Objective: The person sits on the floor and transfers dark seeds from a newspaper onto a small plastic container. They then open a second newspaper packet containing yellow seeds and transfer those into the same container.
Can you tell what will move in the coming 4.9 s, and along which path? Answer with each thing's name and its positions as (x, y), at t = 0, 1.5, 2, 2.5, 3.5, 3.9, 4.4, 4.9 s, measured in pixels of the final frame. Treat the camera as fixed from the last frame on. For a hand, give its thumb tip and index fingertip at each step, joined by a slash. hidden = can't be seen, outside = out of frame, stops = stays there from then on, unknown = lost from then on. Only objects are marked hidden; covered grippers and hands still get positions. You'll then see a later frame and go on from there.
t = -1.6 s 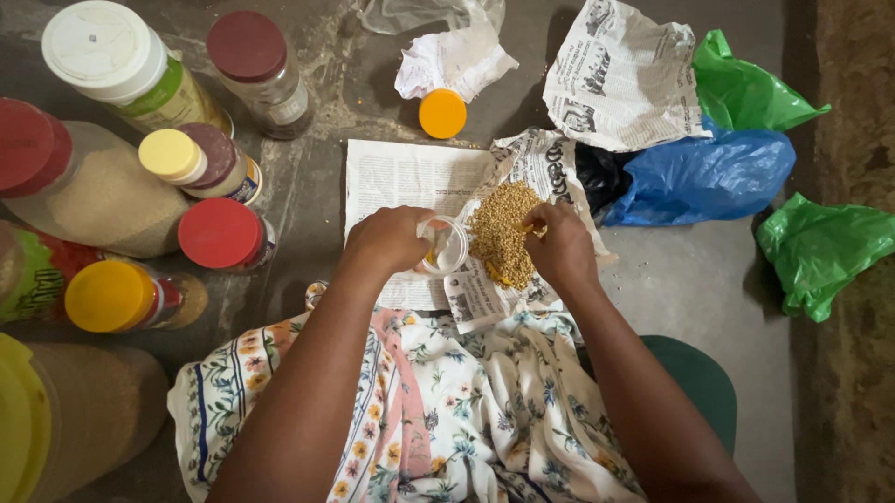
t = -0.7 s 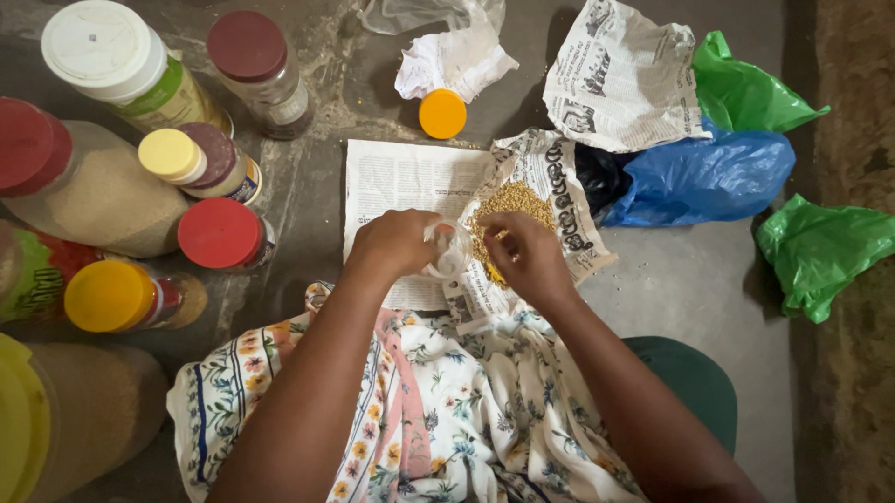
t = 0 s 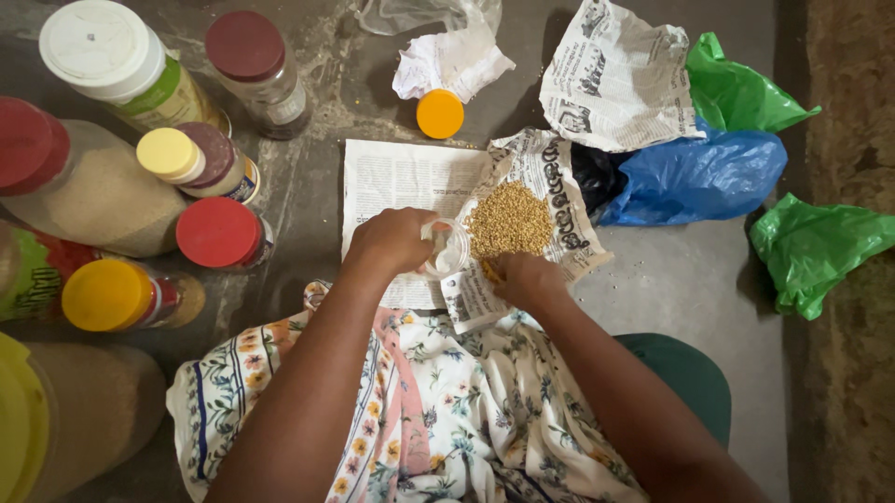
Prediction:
small clear plastic jar: (445, 247) (441, 231) (460, 216) (447, 218) (452, 223) stops
yellow turmeric piece: (491, 270) (443, 235) (468, 218) (443, 221) stops
left hand: (427, 249)/(438, 218) (423, 228)/(434, 200) (437, 218)/(449, 181) (429, 218)/(430, 184) (431, 230)/(435, 192) (434, 232)/(437, 194) (438, 234)/(440, 195) (442, 234)/(445, 197)
right hand: (495, 290)/(503, 272) (539, 218)/(545, 207) (485, 270)/(478, 235) (520, 252)/(535, 212) (530, 226)/(521, 220) (535, 219)/(531, 213) (525, 211)/(526, 203) (461, 226)/(454, 210)

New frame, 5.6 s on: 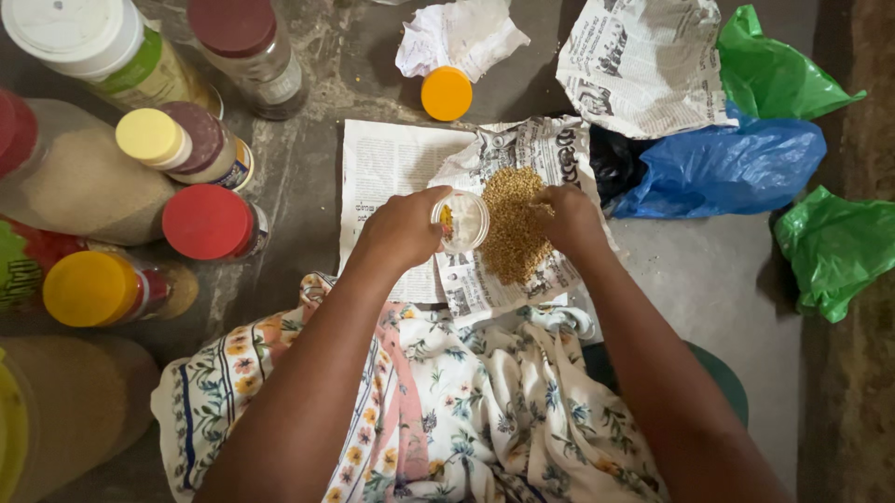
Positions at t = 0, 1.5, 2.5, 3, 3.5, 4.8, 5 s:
right hand: (534, 212)/(534, 198) (521, 222)/(514, 218) (525, 220)/(523, 215) (474, 222)/(466, 206) (508, 201)/(502, 193) (505, 243)/(508, 227) (520, 243)/(509, 228)

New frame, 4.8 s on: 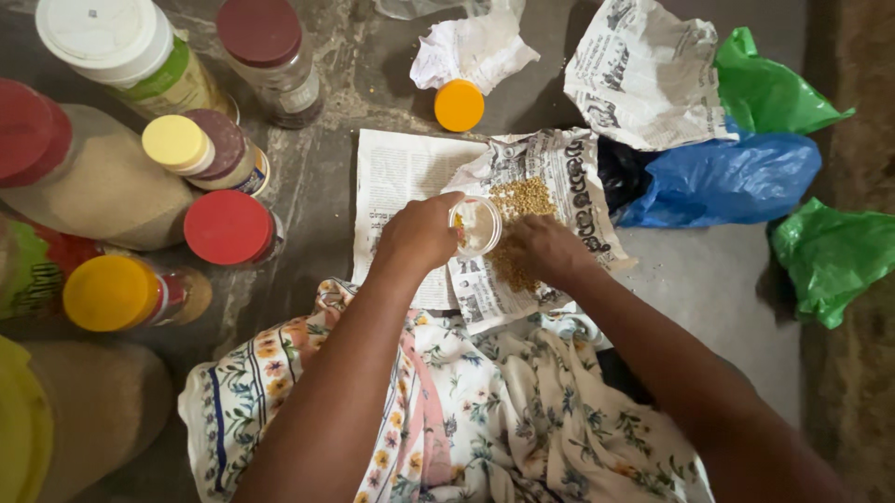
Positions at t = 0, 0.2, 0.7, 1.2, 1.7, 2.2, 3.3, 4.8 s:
right hand: (511, 252)/(513, 236) (525, 251)/(514, 237) (530, 236)/(524, 234) (537, 238)/(537, 233) (541, 240)/(537, 235) (523, 214)/(518, 208) (479, 226)/(475, 220) (520, 247)/(534, 217)

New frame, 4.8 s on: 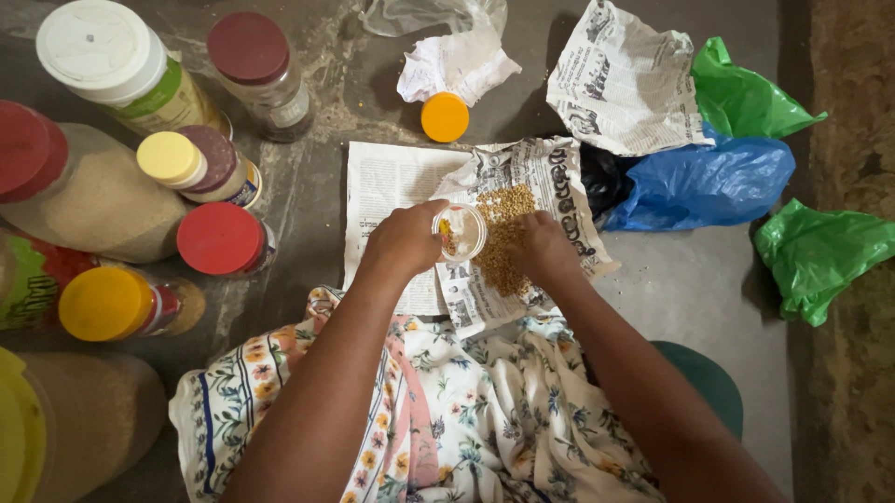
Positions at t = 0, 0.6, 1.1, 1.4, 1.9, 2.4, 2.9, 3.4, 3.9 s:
right hand: (505, 250)/(519, 221) (525, 245)/(503, 231) (520, 240)/(519, 250) (520, 236)/(516, 242) (524, 227)/(523, 217) (457, 236)/(451, 221) (463, 226)/(460, 217) (500, 243)/(500, 239) (583, 279)/(582, 269)

